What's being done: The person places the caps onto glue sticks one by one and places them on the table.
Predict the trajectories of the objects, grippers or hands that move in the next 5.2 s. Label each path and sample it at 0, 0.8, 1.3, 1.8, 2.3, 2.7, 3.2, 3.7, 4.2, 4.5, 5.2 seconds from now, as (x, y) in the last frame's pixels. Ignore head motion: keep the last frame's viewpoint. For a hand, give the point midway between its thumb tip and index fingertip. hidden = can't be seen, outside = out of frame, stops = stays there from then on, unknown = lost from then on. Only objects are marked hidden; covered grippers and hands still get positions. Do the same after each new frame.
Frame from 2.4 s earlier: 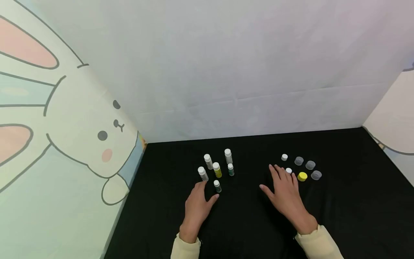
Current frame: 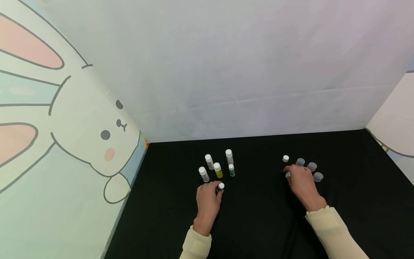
green glue stick: (219, 189) (226, 191) (231, 191) (234, 193) (235, 191) (236, 192) (236, 193) hidden hidden hidden hidden
small white cap: (288, 175) (275, 181) (264, 184) (255, 188) (244, 192) (240, 193) (239, 192) hidden hidden hidden (243, 194)
left hand: (223, 190) (227, 192) (232, 192) (234, 192) (235, 191) (237, 191) (239, 191) (241, 191) (243, 192) (243, 192) (242, 195)
right hand: (290, 176) (276, 183) (265, 187) (256, 193) (248, 198) (242, 202) (240, 200) (241, 200) stops

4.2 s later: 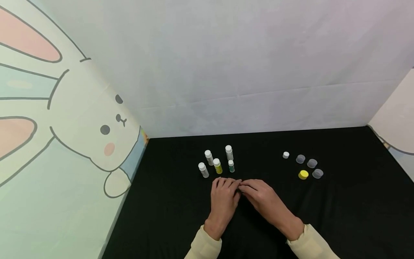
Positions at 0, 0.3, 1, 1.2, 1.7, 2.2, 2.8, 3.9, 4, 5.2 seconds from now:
green glue stick: hidden hidden hidden hidden hidden hidden hidden (220, 194) (218, 195) (193, 196)
small white cap: hidden hidden (242, 191) (242, 191) hidden hidden hidden (228, 193) (226, 193) (200, 190)
left hand: (242, 188) (242, 188) (241, 191) (241, 192) (241, 192) (241, 191) (239, 193) (223, 196) (220, 196) (195, 198)
right hand: (243, 195) (243, 194) (244, 196) (243, 197) (243, 196) (243, 195) (241, 197) (239, 200) (240, 200) (257, 190)

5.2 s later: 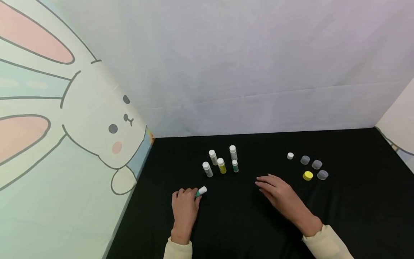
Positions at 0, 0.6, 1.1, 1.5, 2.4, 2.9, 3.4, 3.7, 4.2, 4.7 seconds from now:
green glue stick: (197, 194) (191, 195) (187, 195) (185, 196) (183, 196) (182, 196) (182, 197) (183, 197) (182, 198) (181, 199)
small white cap: (204, 189) (198, 189) (193, 190) (190, 189) (189, 190) (189, 192) (189, 193) (189, 192) hidden hidden
left hand: (199, 196) (193, 198) (188, 198) (185, 200) (183, 200) (183, 200) (182, 200) (185, 196) (193, 183) (200, 176)
right hand: (261, 190) (275, 185) (289, 181) (296, 180) (309, 179) (313, 178) (322, 177) (326, 177) stops

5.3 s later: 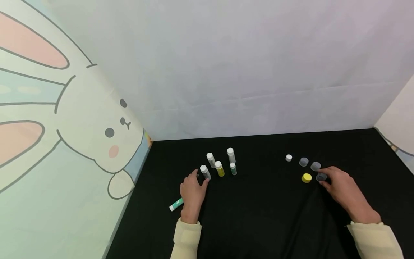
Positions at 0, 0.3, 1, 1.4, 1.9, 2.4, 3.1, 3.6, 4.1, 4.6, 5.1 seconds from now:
white glue stick: (205, 173) (205, 173) (205, 172) (205, 174) (205, 175) (209, 179) (216, 184) (224, 187) (227, 187) (231, 188) (234, 189)
clear plastic cap: (322, 177) (321, 177) (322, 178) (321, 178) (317, 177) (304, 179) (284, 184) (272, 186) (265, 188) (260, 188) (254, 191)
left hand: (203, 177) (204, 176) (207, 176) (207, 176) (208, 177) (211, 181) (218, 183) (226, 187) (229, 188) (232, 188) (235, 189)
right hand: (324, 180) (324, 180) (325, 180) (323, 180) (320, 181) (305, 181) (286, 188) (274, 191) (268, 193) (263, 194) (256, 196)

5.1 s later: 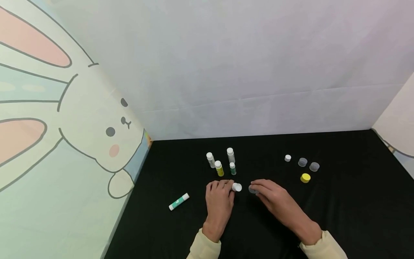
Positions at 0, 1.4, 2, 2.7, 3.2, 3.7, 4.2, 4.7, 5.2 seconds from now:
white glue stick: (234, 188) (240, 190) (243, 191) (245, 192) (245, 192) (242, 194) (239, 195) (238, 195) (236, 193)
clear plastic cap: (254, 189) (247, 190) (250, 191) (253, 192) (252, 192) (248, 194) (243, 195) (241, 195) (240, 193)
left hand: (235, 188) (241, 191) (248, 193) (248, 193) (248, 195) (246, 196) (241, 197) (239, 196) (239, 194)
right hand: (256, 195) (249, 195) (250, 196) (253, 196) (252, 197) (250, 200) (244, 200) stops

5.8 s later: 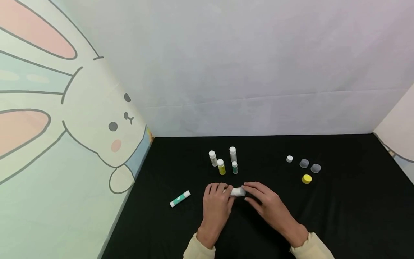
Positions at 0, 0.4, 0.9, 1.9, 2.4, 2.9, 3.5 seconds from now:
white glue stick: (232, 192) (227, 193) (220, 192) (210, 195) (207, 195) (204, 196) (201, 198)
clear plastic cap: (241, 192) (236, 191) (228, 190) (217, 191) (214, 192) (211, 193) (207, 195)
left hand: (235, 194) (229, 195) (223, 194) (211, 198) (208, 198) (205, 200) (200, 203)
right hand: (245, 197) (250, 195) (256, 193) (267, 189) (275, 186) (284, 184) (293, 182)

